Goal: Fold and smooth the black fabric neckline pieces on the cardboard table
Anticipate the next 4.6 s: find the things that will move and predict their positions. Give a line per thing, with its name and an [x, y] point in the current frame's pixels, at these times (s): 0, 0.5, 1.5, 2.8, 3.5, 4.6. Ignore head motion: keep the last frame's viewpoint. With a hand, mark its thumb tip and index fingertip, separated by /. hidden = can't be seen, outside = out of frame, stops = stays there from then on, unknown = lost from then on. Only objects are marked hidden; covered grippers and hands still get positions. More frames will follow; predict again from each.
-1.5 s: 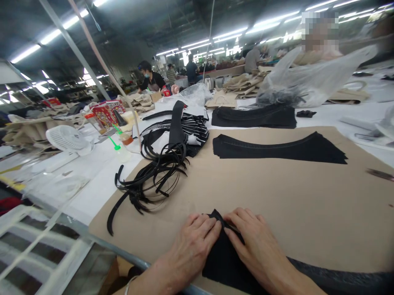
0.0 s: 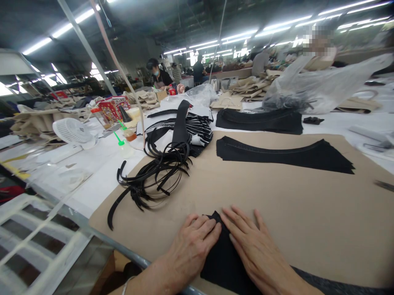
black curved fabric neckline piece: [320, 285] [320, 285] [316, 278] [314, 277] [309, 284] [305, 283]
left hand: [213, 239]/[223, 227] [207, 231]/[218, 221] [207, 230]/[216, 217] [205, 232]/[214, 218] [201, 220]/[210, 218] [203, 221]/[219, 223]
right hand: [236, 235]/[218, 216] [232, 236]/[216, 217] [223, 237]/[215, 215] [217, 231]/[207, 220] [226, 235]/[218, 221] [227, 234]/[217, 229]

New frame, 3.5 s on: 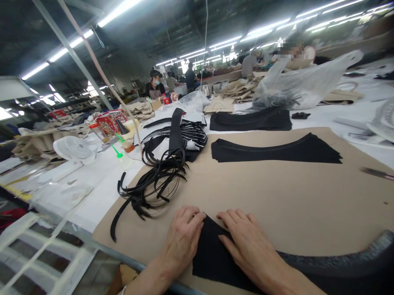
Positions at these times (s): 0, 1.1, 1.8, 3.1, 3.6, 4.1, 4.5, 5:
black curved fabric neckline piece: [302, 273] [298, 272] [300, 273] [296, 280] [292, 279] [288, 279] [290, 279] [294, 284]
left hand: [199, 223]/[208, 220] [201, 223]/[216, 223] [200, 227]/[217, 223] [217, 232]/[230, 238] [220, 233]/[235, 241] [216, 253]/[233, 239] [212, 257]/[232, 243] [240, 254]/[253, 249]
right hand: [225, 235]/[216, 222] [225, 234]/[215, 230] [227, 236]/[216, 234] [241, 245]/[233, 241] [244, 247]/[235, 245] [250, 251]/[233, 245] [251, 255]/[233, 246] [260, 258]/[256, 251]

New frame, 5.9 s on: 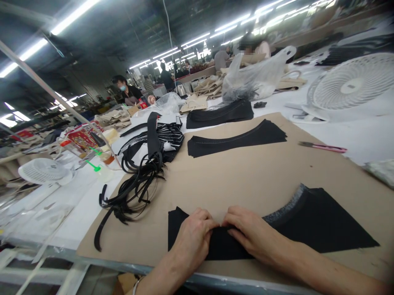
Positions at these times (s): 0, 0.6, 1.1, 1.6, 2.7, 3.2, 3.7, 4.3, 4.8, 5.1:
black curved fabric neckline piece: [245, 243] [245, 243] [246, 244] [249, 244] [193, 229] [206, 237] [222, 246] [247, 245] [248, 247] [244, 246]
left hand: [210, 228]/[224, 233] [208, 247]/[221, 228] [203, 246]/[215, 224] [207, 261]/[220, 232] [190, 235]/[187, 223] unknown
right hand: [234, 229]/[226, 234] [239, 238]/[225, 236] [237, 236]/[229, 231] [239, 238]/[226, 238] unknown

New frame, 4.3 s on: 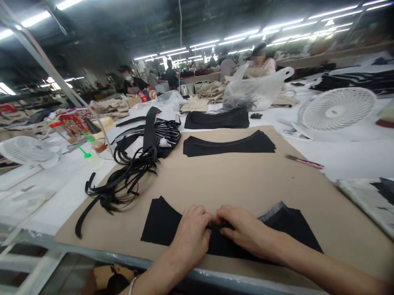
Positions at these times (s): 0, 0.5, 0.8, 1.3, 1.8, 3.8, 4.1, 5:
black curved fabric neckline piece: [228, 241] [228, 243] [225, 242] [228, 243] [229, 243] [222, 252] [234, 256] [228, 252]
left hand: [204, 229]/[216, 228] [206, 227]/[218, 233] [198, 253]/[216, 235] [214, 236]/[224, 226] [219, 238]/[232, 232] [222, 245]/[225, 242] [220, 236]/[230, 239] [221, 255]/[234, 239]
right hand: [227, 230]/[221, 229] [224, 229]/[223, 234] [229, 233]/[226, 240] [236, 234]/[231, 232] unknown

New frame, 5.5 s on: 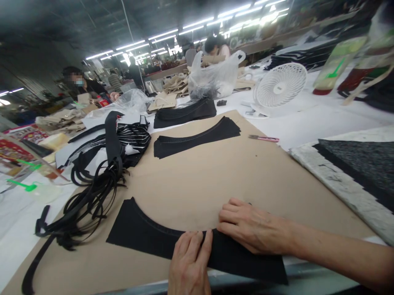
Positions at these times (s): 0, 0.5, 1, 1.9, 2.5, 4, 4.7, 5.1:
left hand: [198, 257]/[210, 232] [200, 252]/[216, 231] [201, 248]/[218, 231] [210, 248]/[225, 226] [213, 247]/[230, 225] [231, 242]/[244, 218] [239, 238]/[250, 218] [239, 234]/[253, 216]
right hand: [228, 232]/[229, 237] [234, 230]/[235, 235] [238, 229]/[236, 226] [242, 228]/[245, 233] [243, 230]/[243, 233] [260, 216]/[252, 217] [268, 213]/[255, 216] [272, 212]/[257, 216]

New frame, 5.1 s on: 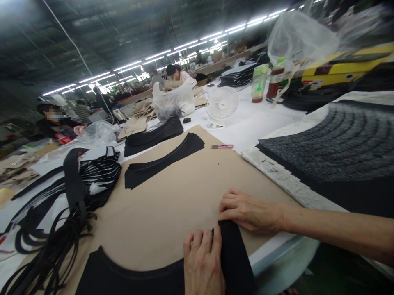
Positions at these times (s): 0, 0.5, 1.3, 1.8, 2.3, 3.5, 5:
black curved fabric neckline piece: [174, 280] [174, 282] [174, 283] [175, 285] [172, 286] [169, 284] outside
left hand: [210, 250]/[219, 226] [211, 247]/[218, 226] [213, 248]/[218, 228] [215, 259]/[216, 235] [209, 264]/[214, 238] [191, 281]/[195, 249] [199, 274]/[203, 274]
right hand: [230, 217]/[220, 224] [237, 220]/[219, 226] [239, 224]/[221, 224] [244, 225]/[221, 224] [237, 230]/[213, 229] [219, 245]/[197, 244] [207, 260]/[213, 272]

